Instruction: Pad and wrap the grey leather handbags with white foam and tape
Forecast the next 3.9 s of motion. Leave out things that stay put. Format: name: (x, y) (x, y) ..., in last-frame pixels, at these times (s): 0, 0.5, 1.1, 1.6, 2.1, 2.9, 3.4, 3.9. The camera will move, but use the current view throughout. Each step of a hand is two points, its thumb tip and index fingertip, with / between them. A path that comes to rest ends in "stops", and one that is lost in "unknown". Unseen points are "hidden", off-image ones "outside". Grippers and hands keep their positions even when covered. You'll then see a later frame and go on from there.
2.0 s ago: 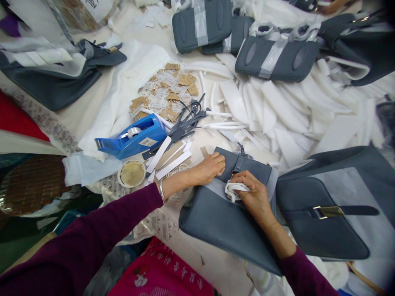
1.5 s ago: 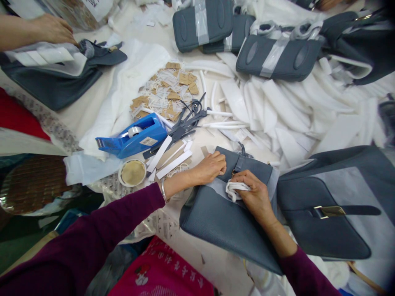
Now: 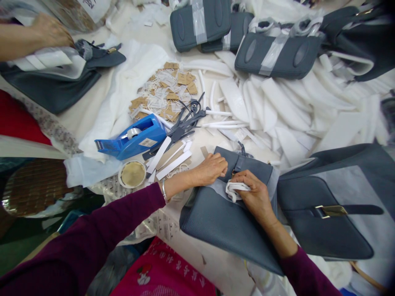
left hand: (223, 172)/(223, 175) (224, 172)/(226, 175) (223, 172)/(227, 175) (220, 163)/(214, 158) (198, 162)/(203, 162) (80, 259)/(85, 248) unknown

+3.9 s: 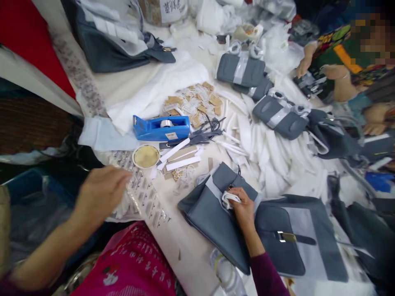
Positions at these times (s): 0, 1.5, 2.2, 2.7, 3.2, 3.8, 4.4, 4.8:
left hand: (145, 182)/(158, 180) (219, 173)/(220, 176) (219, 174)/(219, 176) (218, 172)/(220, 176) (219, 171)/(219, 176) (224, 174)/(220, 176) (221, 169)/(219, 173) (222, 173)/(220, 176)
right hand: (228, 197)/(226, 195) (226, 189)/(223, 188) stops

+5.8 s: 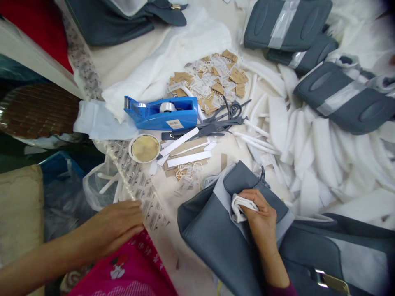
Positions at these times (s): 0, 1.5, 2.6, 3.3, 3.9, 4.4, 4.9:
left hand: (156, 214)/(164, 221) (217, 169)/(233, 183) (216, 170)/(233, 183) (229, 171)/(236, 179) (236, 178)/(234, 180) (234, 174)/(232, 178) (237, 173)/(235, 179)

